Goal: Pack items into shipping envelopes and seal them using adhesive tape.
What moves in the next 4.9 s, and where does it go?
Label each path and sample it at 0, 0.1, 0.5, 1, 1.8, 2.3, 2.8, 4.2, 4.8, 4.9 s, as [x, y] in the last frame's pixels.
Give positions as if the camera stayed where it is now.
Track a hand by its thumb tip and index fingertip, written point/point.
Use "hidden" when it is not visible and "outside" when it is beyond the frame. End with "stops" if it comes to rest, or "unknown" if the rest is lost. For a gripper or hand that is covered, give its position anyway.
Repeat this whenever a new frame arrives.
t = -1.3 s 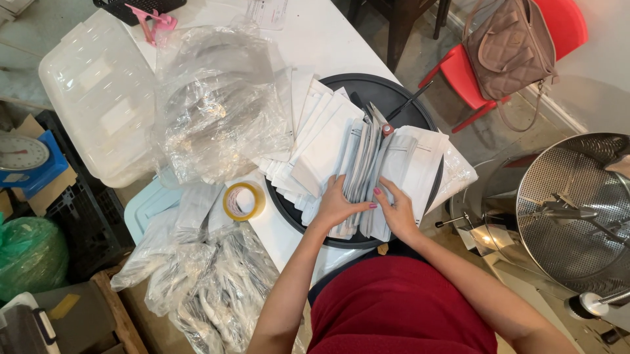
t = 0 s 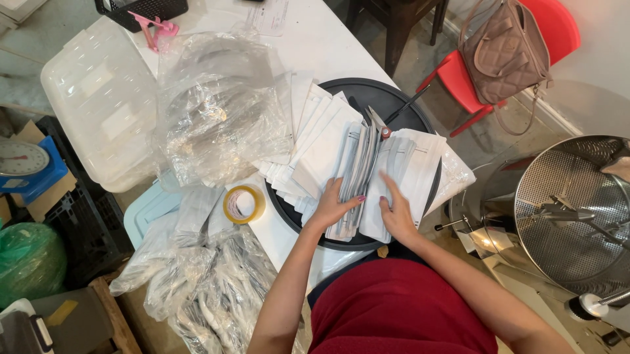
right hand: [383, 197]/[382, 170] [379, 194]/[370, 181] [377, 193]/[374, 184] [364, 190]/[371, 178] [379, 197]/[374, 168] [362, 190]/[367, 186] [369, 188]/[369, 180] [375, 191]/[376, 176] [380, 196]/[373, 186] [378, 197]/[373, 194]

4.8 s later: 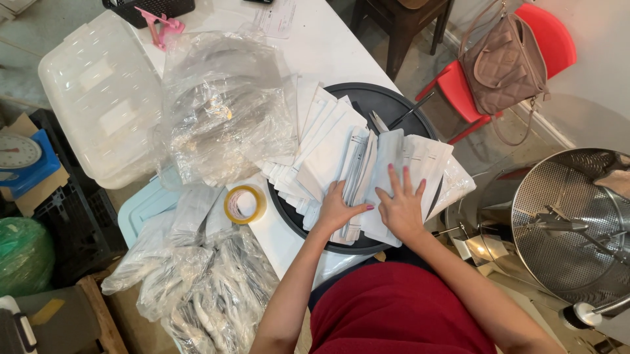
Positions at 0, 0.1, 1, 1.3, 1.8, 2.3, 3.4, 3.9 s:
left hand: [373, 205]/[347, 182] [372, 204]/[347, 181] [369, 196]/[350, 175] [365, 194]/[345, 175] [363, 194]/[345, 175] stops
right hand: [383, 199]/[377, 189] [381, 200]/[376, 196] [369, 182]/[374, 173] [366, 189]/[374, 175] [377, 193]/[376, 176] [373, 189]/[387, 170] [369, 188]/[373, 177] [366, 190]/[371, 182]

